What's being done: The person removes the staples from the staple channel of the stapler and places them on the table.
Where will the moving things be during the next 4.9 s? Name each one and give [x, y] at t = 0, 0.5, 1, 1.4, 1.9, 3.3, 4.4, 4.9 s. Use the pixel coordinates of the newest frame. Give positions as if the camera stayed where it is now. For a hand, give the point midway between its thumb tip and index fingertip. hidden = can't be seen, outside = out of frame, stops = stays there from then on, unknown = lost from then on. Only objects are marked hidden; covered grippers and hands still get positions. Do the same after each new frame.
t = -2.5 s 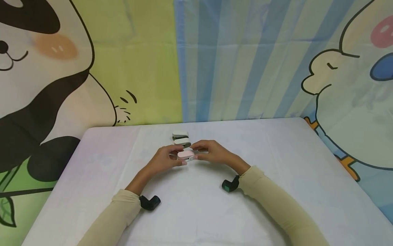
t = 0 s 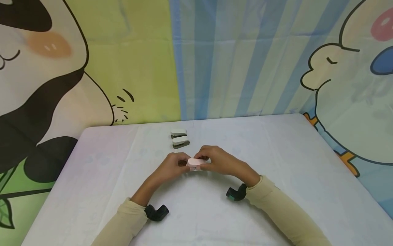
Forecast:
right hand: [194, 166] [195, 172] [196, 171] [197, 163] [197, 160] [209, 158] [205, 149] [198, 165]

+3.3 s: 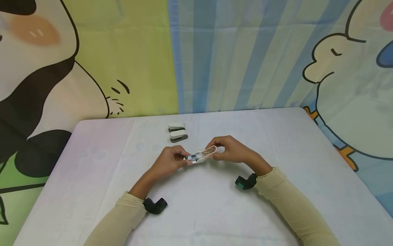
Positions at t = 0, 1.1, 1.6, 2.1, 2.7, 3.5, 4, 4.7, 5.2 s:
pink mini stapler: [200, 156] [201, 155] [195, 160] [194, 160] [194, 160] [192, 160] [202, 160] [205, 168] [205, 167]
small silver staple strip: hidden hidden hidden [194, 159] [194, 159] [194, 158] [201, 145] [212, 124] [206, 121]
left hand: [188, 160] [190, 160] [193, 162] [194, 161] [194, 162] [192, 162] [193, 163] [194, 170] [193, 169]
right hand: [208, 154] [204, 145] [196, 161] [197, 163] [195, 163] [195, 161] [202, 147] [212, 127] [207, 121]

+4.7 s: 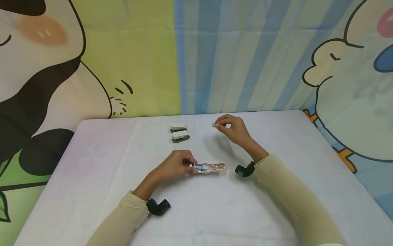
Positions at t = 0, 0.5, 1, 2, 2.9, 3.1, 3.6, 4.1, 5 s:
pink mini stapler: [207, 167] [207, 166] [206, 165] [207, 159] [208, 160] [212, 164] [232, 148] [244, 136] [248, 128]
left hand: [195, 169] [195, 169] [194, 168] [192, 162] [194, 163] [198, 166] [217, 149] [228, 138] [234, 130]
right hand: [213, 127] [208, 122] [210, 124] [210, 136] [217, 154] [222, 157] [239, 144] [251, 131] [255, 123]

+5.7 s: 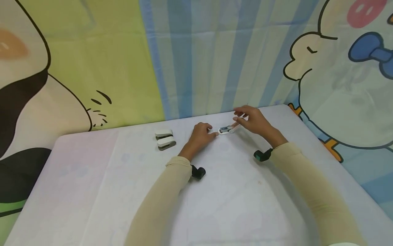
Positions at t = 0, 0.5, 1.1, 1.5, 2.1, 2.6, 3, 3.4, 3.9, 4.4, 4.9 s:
white and olive mini stapler: [166, 143] [166, 143] [166, 143] [165, 143] [165, 145] [172, 152] [177, 156] [179, 162] [182, 163] [181, 159] [182, 154]
left hand: [213, 131] [199, 129] [166, 133] [155, 143] [161, 149] [169, 156] [174, 160] [175, 166] [179, 167] [179, 165] [178, 160]
right hand: [233, 115] [210, 120] [186, 132] [172, 138] [167, 145] [174, 153] [179, 158] [180, 164] [181, 165] [180, 161] [182, 154]

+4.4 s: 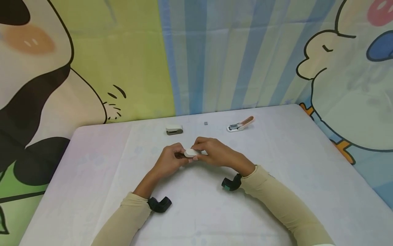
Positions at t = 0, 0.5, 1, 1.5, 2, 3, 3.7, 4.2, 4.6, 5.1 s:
white and olive mini stapler: [192, 154] [192, 149] [193, 147] [195, 146] [196, 148] [188, 153] [189, 156] stops
left hand: [189, 159] [188, 155] [186, 152] [184, 151] [185, 153] [189, 155] [190, 158] [189, 158] stops
right hand: [190, 156] [192, 149] [196, 145] [200, 144] [198, 145] [192, 156] [193, 159] [190, 158] [189, 159] [189, 155]

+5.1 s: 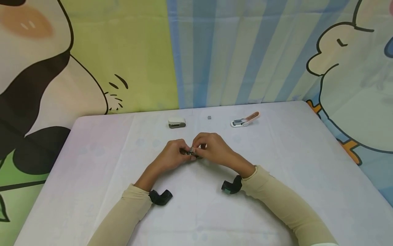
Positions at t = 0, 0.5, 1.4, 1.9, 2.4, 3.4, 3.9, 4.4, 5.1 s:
white and olive mini stapler: [192, 154] [199, 153] [201, 153] [200, 153] [201, 153] [201, 152] [200, 153] [204, 156] [218, 160]
small silver staple strip: [193, 149] [199, 140] [210, 127] [206, 123] [209, 123] stops
left hand: [191, 157] [192, 157] [191, 158] [191, 157] [191, 157] [191, 157] [191, 157] [194, 160] [207, 166]
right hand: [192, 151] [200, 141] [212, 128] [208, 123] [211, 123] [210, 125] [204, 143] [213, 153] [227, 156]

